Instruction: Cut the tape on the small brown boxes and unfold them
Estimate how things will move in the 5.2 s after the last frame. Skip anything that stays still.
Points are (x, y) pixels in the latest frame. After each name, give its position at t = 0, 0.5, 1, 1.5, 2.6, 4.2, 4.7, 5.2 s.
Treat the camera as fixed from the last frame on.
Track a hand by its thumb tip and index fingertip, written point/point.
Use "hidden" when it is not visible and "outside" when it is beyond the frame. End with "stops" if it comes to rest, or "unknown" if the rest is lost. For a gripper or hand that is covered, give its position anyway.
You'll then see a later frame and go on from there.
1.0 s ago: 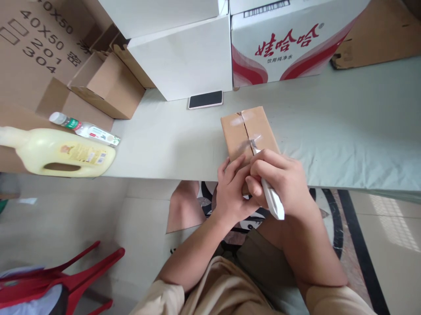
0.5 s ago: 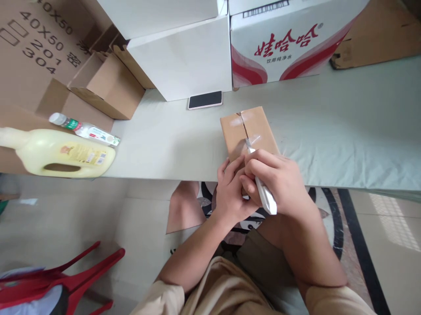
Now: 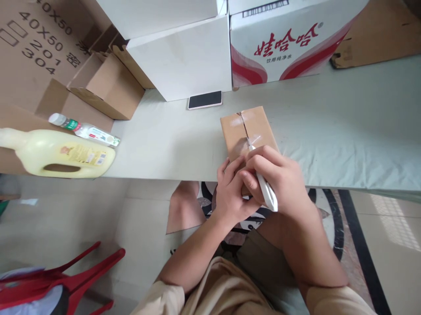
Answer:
white utility knife: (264, 184) (262, 181) (263, 188) (266, 175) (311, 193) (281, 138) stops
small taped brown box: (249, 140) (248, 139) (248, 139) (248, 139) (249, 146) (210, 148) (215, 145) (223, 151)
left hand: (261, 186)/(257, 171) (261, 187)/(258, 166) (259, 184)/(257, 166) (263, 186)/(256, 163) (264, 187)/(249, 166) (183, 167)/(181, 168) (184, 173)/(180, 162) (184, 169)/(185, 169)
right hand: (241, 169)/(250, 177) (248, 171)/(245, 167) (249, 175)/(249, 173) (250, 160)/(251, 163) (330, 183)/(280, 187) unknown

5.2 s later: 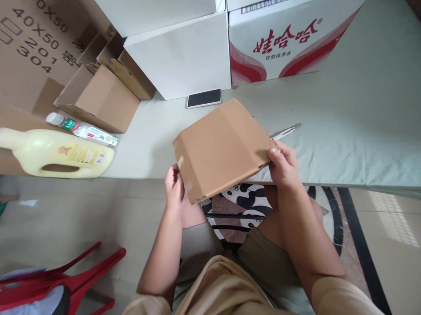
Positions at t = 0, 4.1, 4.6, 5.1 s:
small taped brown box: (222, 149) (362, 14) (362, 14) hidden
left hand: (183, 168)/(184, 168) (189, 175)/(194, 174) (185, 142)/(193, 148) (145, 132)/(151, 141)
right hand: (269, 148)/(265, 158) (355, 71)/(328, 107) (293, 140)/(304, 172) (190, 140)/(197, 146)

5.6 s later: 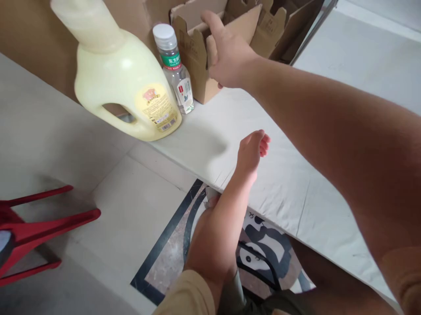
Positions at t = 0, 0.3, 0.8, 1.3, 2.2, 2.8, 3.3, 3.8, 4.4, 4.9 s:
small taped brown box: (210, 48) (233, 58) (339, 187) (339, 212) (325, 203) (319, 201) (306, 167) (356, 179) (319, 178) (346, 192)
left hand: (264, 130)/(268, 144) (249, 132)/(254, 145) (267, 133)/(273, 131) (354, 176)/(350, 185) (354, 177)/(349, 173) (352, 188)/(326, 181) (317, 160)/(299, 157) (320, 168)/(310, 171) (342, 173)/(332, 176) unknown
right hand: (225, 66)/(208, 25) (254, 77)/(252, 74) (414, 201)/(402, 186) unknown

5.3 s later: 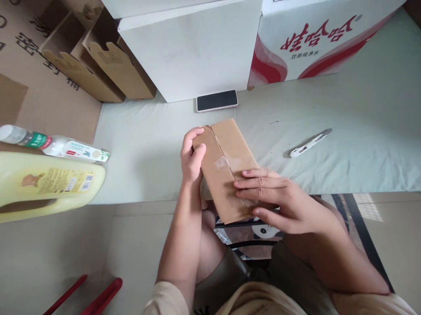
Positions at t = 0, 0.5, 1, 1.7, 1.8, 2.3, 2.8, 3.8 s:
white utility knife: (309, 144) (310, 144) (330, 171) (284, 214) (284, 208) (244, 178) (241, 181) (264, 205)
small taped brown box: (228, 171) (234, 170) (237, 169) (240, 168) (240, 169) (236, 169) (236, 168) (241, 167)
right hand: (252, 213)/(234, 199) (292, 156)/(297, 147) (318, 197)/(328, 180) (282, 212)/(278, 194) (290, 206)/(284, 195) (248, 179)/(241, 163) (252, 180)/(242, 172) (273, 203)/(258, 194)

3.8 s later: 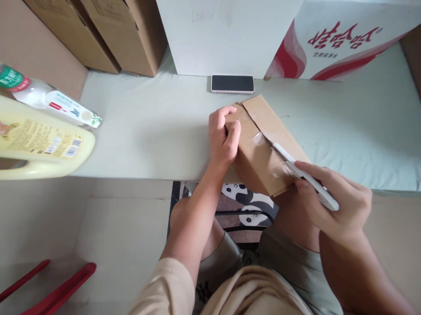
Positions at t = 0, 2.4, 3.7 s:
white utility knife: (304, 175) (321, 168) hidden
small taped brown box: (264, 147) (268, 144) (269, 136)
left hand: (235, 122)/(235, 111) (232, 115)/(229, 108) (236, 119)/(233, 125)
right hand: (299, 180)/(289, 169) (307, 178)/(310, 167) (294, 177)/(318, 154)

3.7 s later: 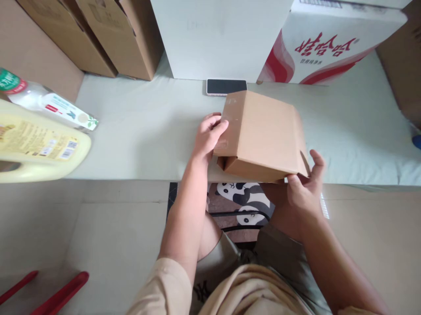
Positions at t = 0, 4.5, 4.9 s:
small taped brown box: (262, 136) (383, 46) (383, 46)
left hand: (230, 120)/(228, 126) (244, 131)/(245, 138) (232, 135)/(235, 140)

